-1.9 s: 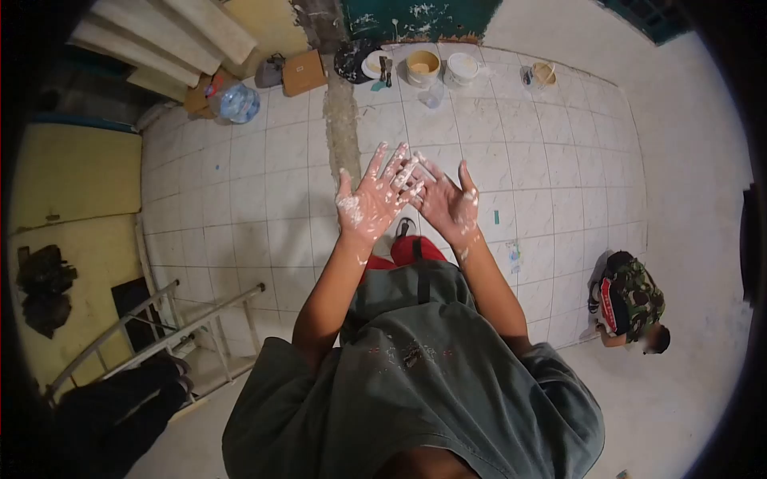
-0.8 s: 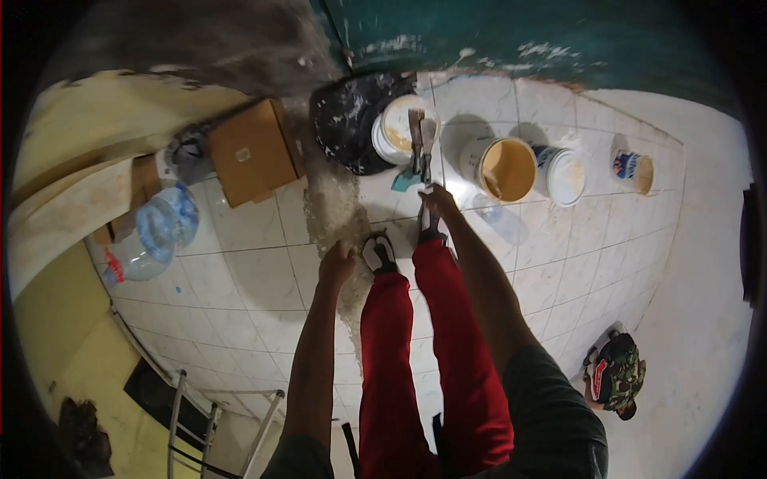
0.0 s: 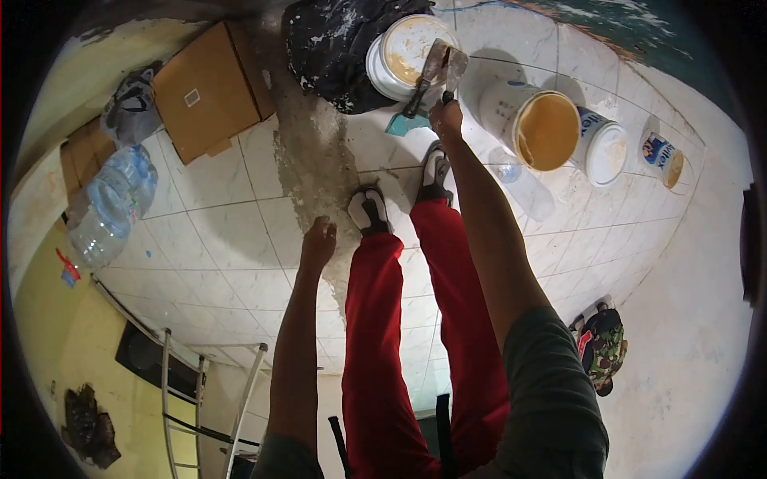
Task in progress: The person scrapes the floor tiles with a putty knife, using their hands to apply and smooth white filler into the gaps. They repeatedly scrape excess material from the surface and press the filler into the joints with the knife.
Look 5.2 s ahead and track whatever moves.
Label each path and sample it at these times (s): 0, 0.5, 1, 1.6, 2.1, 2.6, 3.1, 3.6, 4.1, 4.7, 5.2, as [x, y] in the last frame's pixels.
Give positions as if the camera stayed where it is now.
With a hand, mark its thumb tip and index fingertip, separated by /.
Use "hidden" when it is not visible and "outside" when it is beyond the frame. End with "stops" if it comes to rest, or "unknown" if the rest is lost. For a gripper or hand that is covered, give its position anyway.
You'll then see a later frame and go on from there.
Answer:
putty knife with black handle: [449, 84] hidden hidden outside outside outside [407, 457] [408, 448] [423, 436] [418, 408] [409, 385]
left hand: [333, 227]/[328, 221] outside unknown

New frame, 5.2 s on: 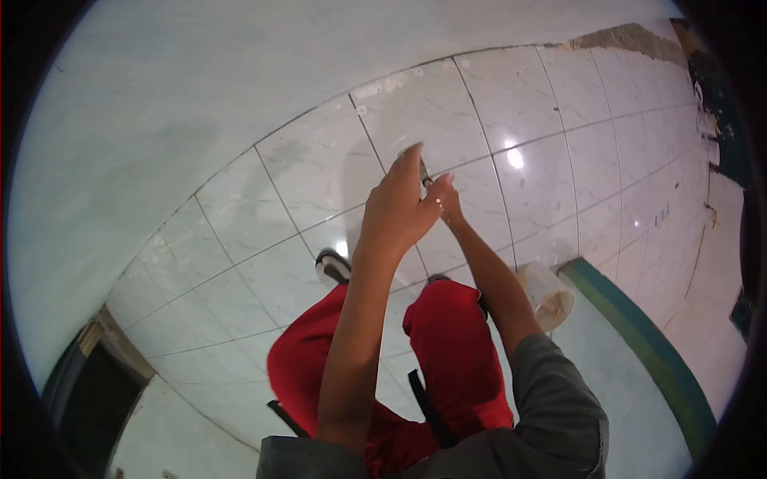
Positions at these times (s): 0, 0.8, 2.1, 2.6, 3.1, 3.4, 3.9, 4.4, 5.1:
putty knife with black handle: [425, 178] [419, 166] [421, 126] [419, 121] [407, 126] [409, 128] [396, 113] [383, 115] [381, 133]
left hand: [439, 187]/[417, 159] [332, 137]/[323, 116] [320, 195]/[308, 181] [319, 192]/[308, 181] [326, 191]/[314, 179] [339, 183]/[327, 171] [352, 166]/[338, 157] [327, 171]/[314, 163] [323, 174]/[309, 167]
right hand: [427, 186]/[429, 199] [420, 170]/[422, 185] [424, 127]/[440, 119] [415, 131]/[427, 123] [409, 130]/[421, 122] [412, 128]/[422, 124] [398, 114]/[412, 110] [389, 114]/[402, 114] [386, 150]/[387, 140]

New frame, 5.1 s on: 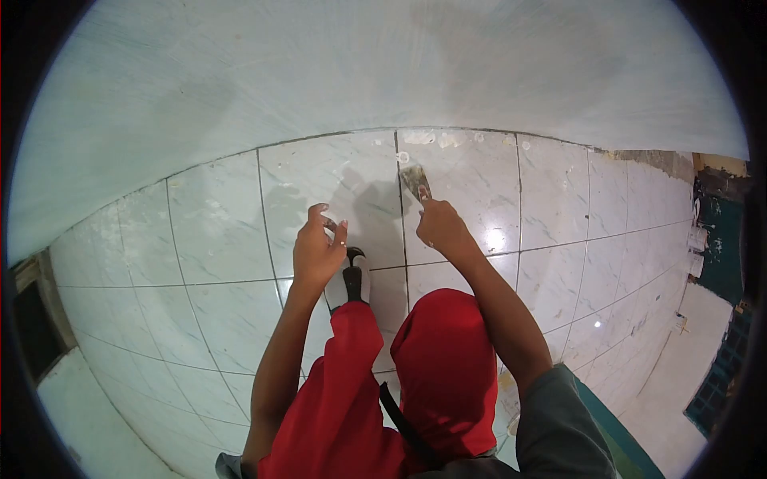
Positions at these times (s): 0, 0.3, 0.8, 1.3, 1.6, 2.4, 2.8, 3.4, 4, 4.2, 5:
putty knife with black handle: [423, 195] [420, 203] [417, 202] [417, 199] [415, 195] [417, 180] [405, 183] [418, 181] [418, 187] [417, 187] [413, 177]
left hand: [343, 224]/[326, 208] [343, 230]/[327, 213] [333, 240]/[315, 223] [330, 242]/[312, 226] [330, 241]/[313, 225] [352, 222]/[332, 205] [338, 229]/[317, 212] [327, 248]/[307, 232] [304, 249]/[284, 235] stops
right hand: [424, 219]/[426, 206] [417, 221]/[423, 213] [415, 211]/[422, 206] [411, 208]/[419, 200] [411, 206]/[417, 193] [413, 201]/[420, 190] [402, 208]/[410, 192] [416, 194]/[425, 194] [419, 197]/[422, 174] [417, 202]/[421, 175] [413, 202]/[413, 198]

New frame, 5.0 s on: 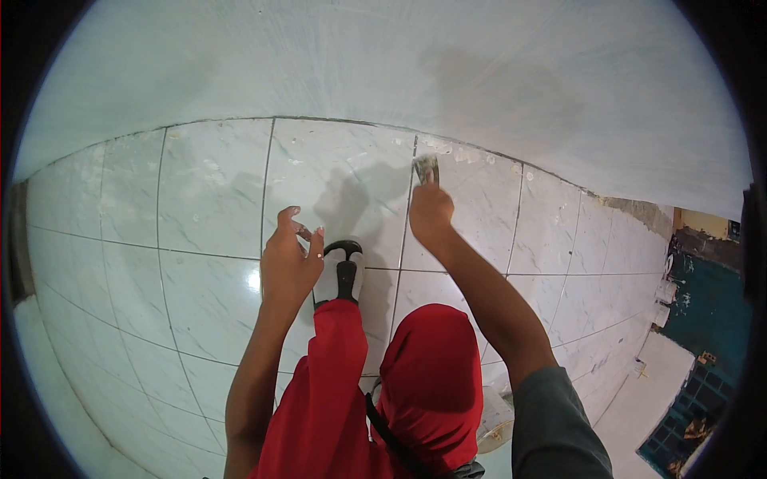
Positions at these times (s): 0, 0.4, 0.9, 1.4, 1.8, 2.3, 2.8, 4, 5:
putty knife with black handle: [428, 182] [427, 194] [442, 189] [455, 164] [465, 188] [473, 166] [478, 177] [492, 174] [490, 225]
left hand: [316, 232]/[297, 212] [307, 240]/[287, 220] [325, 235]/[307, 214] [342, 214]/[324, 192] [366, 216]/[346, 195] [358, 224]/[338, 203] [354, 221]/[334, 199] [368, 210]/[351, 186] [326, 234]/[308, 212]
right hand: [423, 206]/[422, 202] [421, 206]/[422, 206] [432, 197]/[432, 196] [446, 182]/[447, 183] [461, 200]/[461, 198] [467, 188]/[465, 185] [478, 190]/[481, 179] [488, 194]/[492, 180] [487, 226]/[493, 237]

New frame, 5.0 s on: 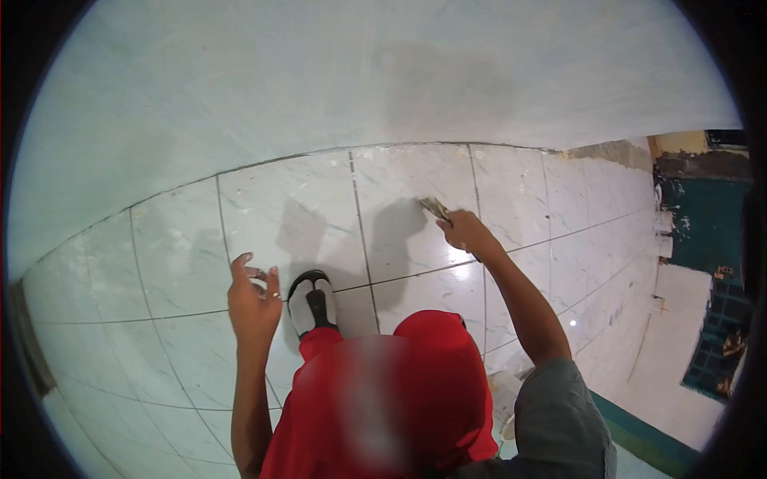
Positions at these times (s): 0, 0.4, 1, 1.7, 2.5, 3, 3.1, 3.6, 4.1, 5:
putty knife with black handle: [445, 216] [502, 220] [548, 217] [569, 206] [558, 184] [555, 184] [562, 183] [561, 188] [563, 191] [565, 210]
left hand: [273, 273]/[253, 257] [320, 223]/[301, 208] [483, 194]/[480, 172] [489, 212]/[491, 200] [515, 197]/[514, 187] [516, 195]/[514, 185] [513, 195]/[511, 185] [516, 198]/[515, 189] [517, 200]/[515, 191] [522, 208]/[520, 198]
right hand: [440, 218]/[452, 227] [505, 226]/[509, 228] [559, 224]/[561, 224] [593, 193]/[583, 203] [572, 169]/[570, 175] [568, 168]/[565, 175] [577, 170]/[573, 176] [576, 174]/[573, 182] [577, 179]/[574, 187] [583, 205]/[580, 211]

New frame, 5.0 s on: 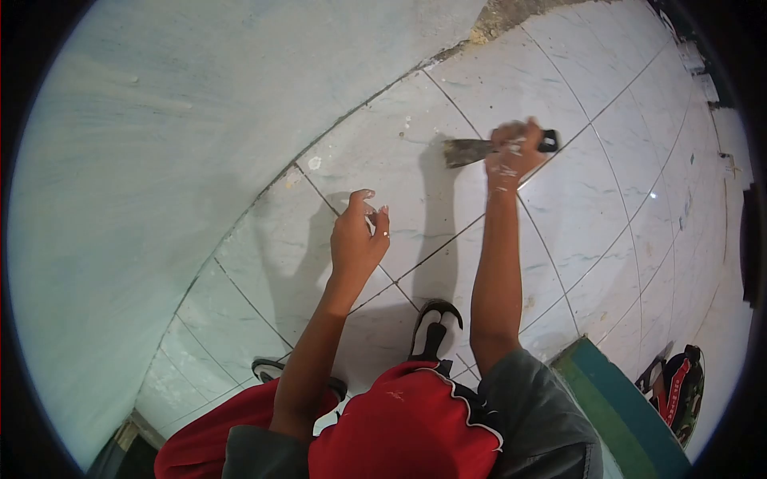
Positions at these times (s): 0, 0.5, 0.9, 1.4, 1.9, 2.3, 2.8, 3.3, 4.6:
putty knife with black handle: [491, 147] [490, 240] [460, 280] [447, 257] [447, 250] [447, 239] [446, 245] [438, 246] [444, 232]
left hand: [383, 213]/[372, 198] [412, 220]/[396, 218] [470, 250]/[466, 266] [454, 242]/[452, 254] [455, 233]/[451, 244] [455, 227]/[449, 237] [454, 226]/[449, 240] [445, 228]/[441, 240] [449, 216]/[445, 228]
right hand: [526, 118]/[524, 134] [515, 247]/[516, 242] [453, 309]/[470, 290] [446, 293]/[456, 263] [450, 279]/[452, 268] [449, 269]/[452, 263] [451, 267]/[455, 261] [443, 268]/[448, 260] [446, 255]/[452, 261]

